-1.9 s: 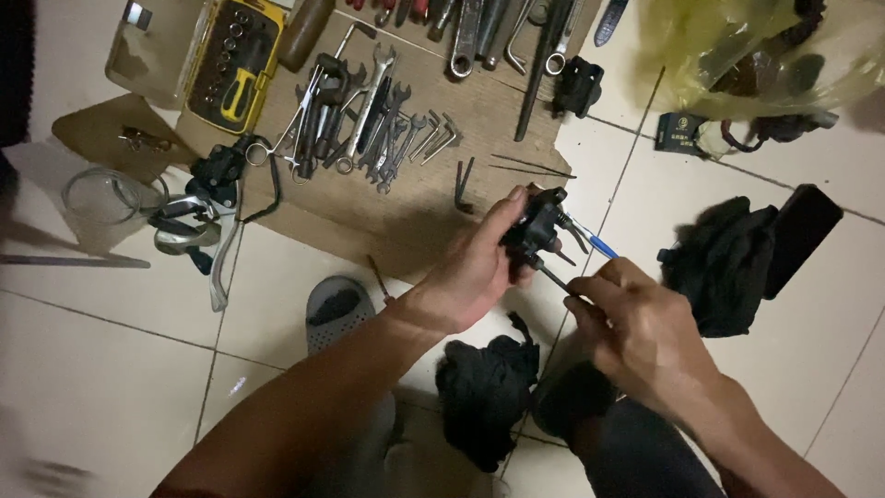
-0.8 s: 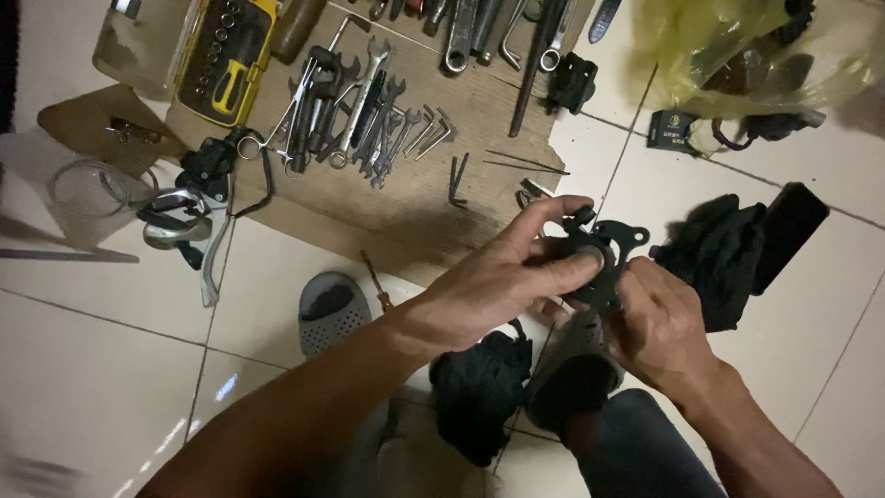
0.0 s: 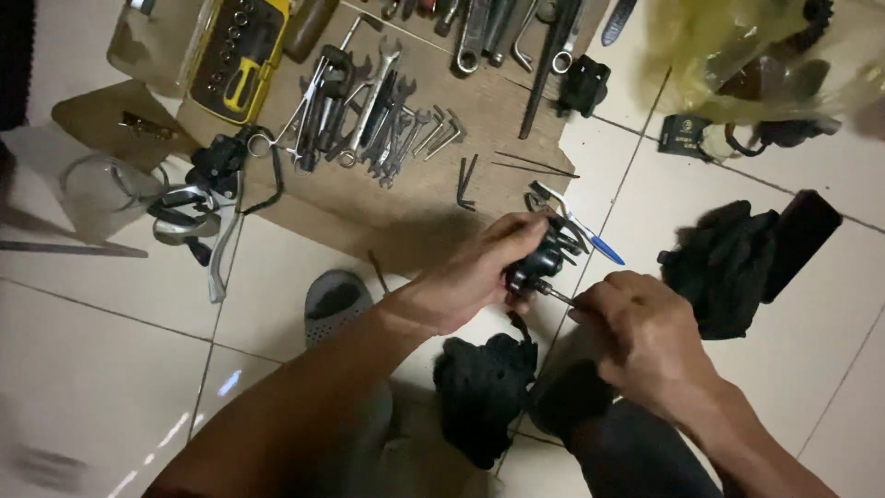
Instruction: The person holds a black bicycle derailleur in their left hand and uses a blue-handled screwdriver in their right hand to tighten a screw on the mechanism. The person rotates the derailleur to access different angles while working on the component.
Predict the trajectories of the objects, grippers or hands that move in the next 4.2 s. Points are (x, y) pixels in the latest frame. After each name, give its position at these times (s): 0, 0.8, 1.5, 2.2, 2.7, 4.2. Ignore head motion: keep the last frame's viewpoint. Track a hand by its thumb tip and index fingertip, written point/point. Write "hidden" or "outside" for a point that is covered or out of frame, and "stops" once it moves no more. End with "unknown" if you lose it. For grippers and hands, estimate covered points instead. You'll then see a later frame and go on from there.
black bicycle derailleur or caliper body: (536, 259) (525, 256) (531, 262) (529, 273) (530, 272) (544, 280)
long dark hex key: (564, 299) (551, 289) (598, 273) (594, 290) (584, 274) (596, 280)
left hand: (537, 225)/(556, 232) (530, 210)/(539, 236) (541, 210)/(553, 243) (540, 233)/(560, 237) (539, 231)/(567, 241) (552, 236)/(579, 246)
right hand: (585, 317)/(583, 309) (566, 309)/(554, 299) (596, 281)/(578, 269) (583, 297)/(573, 283) (601, 281)/(593, 272) (595, 298)/(596, 284)

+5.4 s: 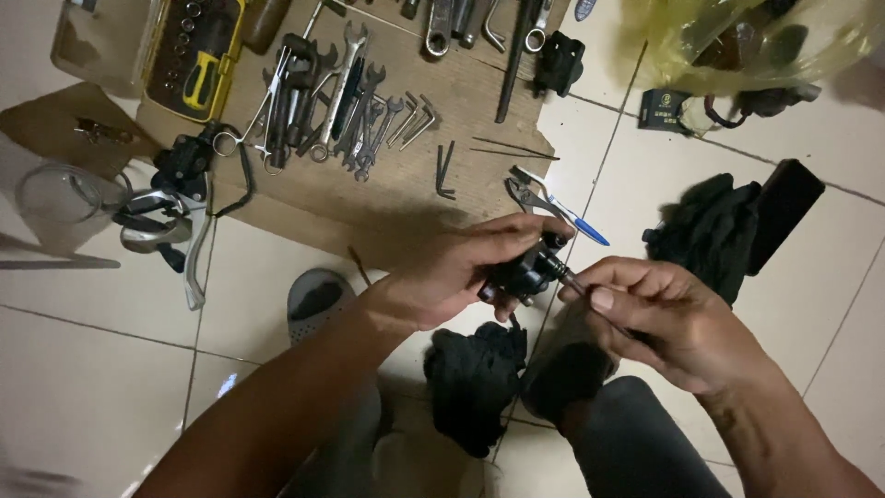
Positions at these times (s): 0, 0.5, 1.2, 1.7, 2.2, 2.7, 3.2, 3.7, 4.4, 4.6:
black bicycle derailleur or caliper body: (523, 270) (518, 257) (536, 258) (534, 253) (530, 255) (528, 253) (527, 252) (517, 233) (470, 211) (468, 209)
long dark hex key: (584, 292) (573, 259) hidden hidden hidden hidden hidden hidden (536, 178) (534, 177)
black curved mounting bracket: hidden hidden hidden (564, 250) (565, 248) (568, 249) (577, 254) (579, 265) (542, 241) (504, 238)
left hand: (528, 232)/(569, 233) (517, 218)/(558, 222) (524, 218)/(550, 220) (554, 279)/(557, 224) (558, 276)/(556, 231) (565, 276)/(561, 228) (562, 270)/(556, 226) (530, 263)/(531, 215) (469, 215)/(466, 188) (465, 213)/(466, 187)
right hand: (596, 296)/(563, 302) (585, 274)/(575, 256) (586, 263)/(575, 248) (578, 261)/(577, 243) (585, 258)/(574, 232) (590, 262)/(585, 233) (593, 258)/(590, 247) (619, 254)/(613, 250) (540, 265)/(543, 261) (515, 263)/(521, 264)

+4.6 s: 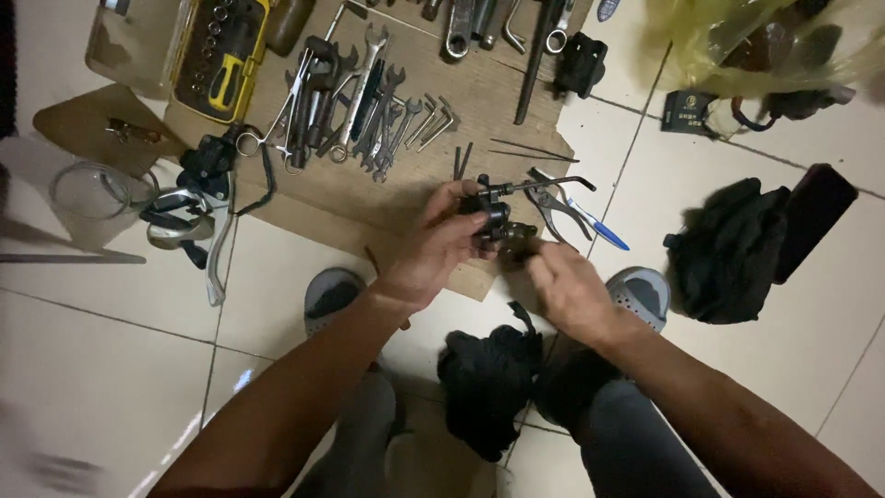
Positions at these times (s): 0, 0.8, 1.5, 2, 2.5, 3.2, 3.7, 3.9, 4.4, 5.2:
long dark hex key: (553, 181) (562, 187) (567, 194) (567, 185) (570, 193) (571, 198) (568, 214) (565, 228) (562, 240) (572, 233)
left hand: (483, 217)/(484, 191) (485, 217)/(490, 192) (493, 222)/(498, 193) (491, 216)/(497, 190) (494, 218)/(502, 191) (490, 219)/(498, 190) (490, 224)/(500, 197) (497, 226)/(498, 207) (505, 236)/(505, 212) (513, 237)/(515, 213)
right hand: (531, 267)/(537, 268) (511, 234)/(506, 231) (516, 231)/(508, 250) (520, 233)/(512, 237) (521, 233)/(522, 250) (519, 245)/(515, 246) (645, 225)/(561, 226) (610, 238)/(577, 250) (591, 269)/(579, 260) (598, 249)/(609, 224)

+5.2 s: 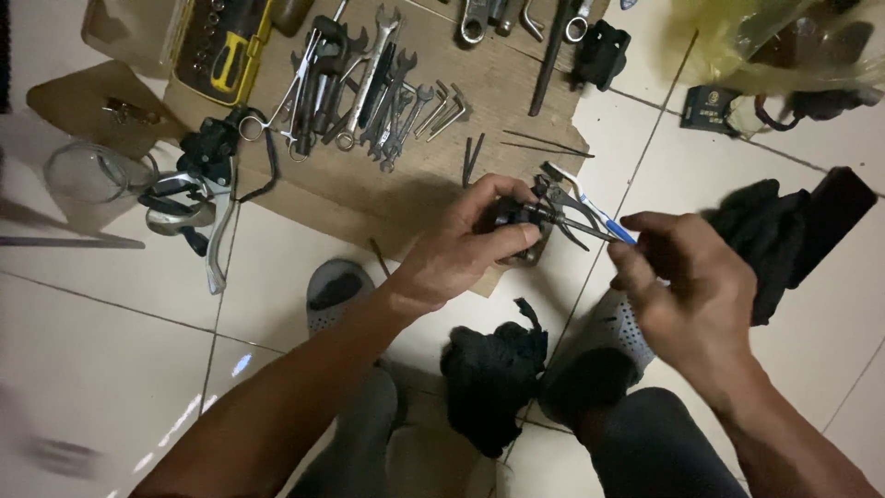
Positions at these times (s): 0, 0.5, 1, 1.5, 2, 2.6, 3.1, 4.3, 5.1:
black bicycle derailleur or caliper body: (510, 223) (514, 224) (517, 230) (518, 231) (521, 236) (546, 252) (552, 263) (556, 245) (534, 227)
long dark hex key: (592, 231) (597, 238) (596, 238) (590, 239) (594, 246) (613, 255) hidden (639, 260) (631, 241)
left hand: (531, 234)/(534, 208) (536, 246)/(539, 212) (539, 250)/(540, 219) (539, 248)/(542, 217) (546, 255)/(548, 227) (570, 277)/(573, 245) (579, 288)/(583, 241) (588, 272)/(586, 214) (554, 243)/(547, 187)
right hand: (619, 249)/(631, 222) (606, 265)/(611, 260) (626, 232)/(625, 242) (605, 258)/(602, 242) (607, 264)/(612, 262) (594, 263)/(581, 257) (605, 271)/(587, 268) (610, 258)/(609, 233) (611, 239)/(601, 231)

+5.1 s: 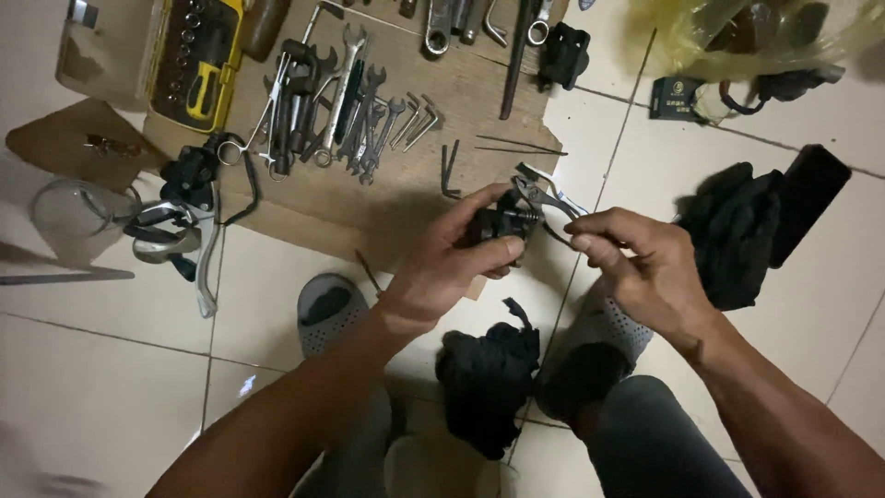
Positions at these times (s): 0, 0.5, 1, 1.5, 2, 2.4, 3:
black bicycle derailleur or caliper body: (499, 228) (494, 224) (497, 234) (499, 242) (508, 253) (509, 250) (490, 235)
long dark hex key: (595, 235) (538, 246) hidden hidden hidden (535, 292) (530, 264)
left hand: (517, 243)/(511, 188) (490, 205)/(503, 185) (492, 218)/(506, 189) (497, 228)/(512, 198) (507, 248)/(529, 200) (508, 249)/(532, 201) (493, 221)/(500, 198)
right hand: (576, 234)/(566, 227) (546, 257)/(539, 245) (529, 274)/(521, 261) (530, 280)/(530, 260) (544, 307)/(534, 283) (539, 296)/(547, 327) (548, 264)/(545, 262)

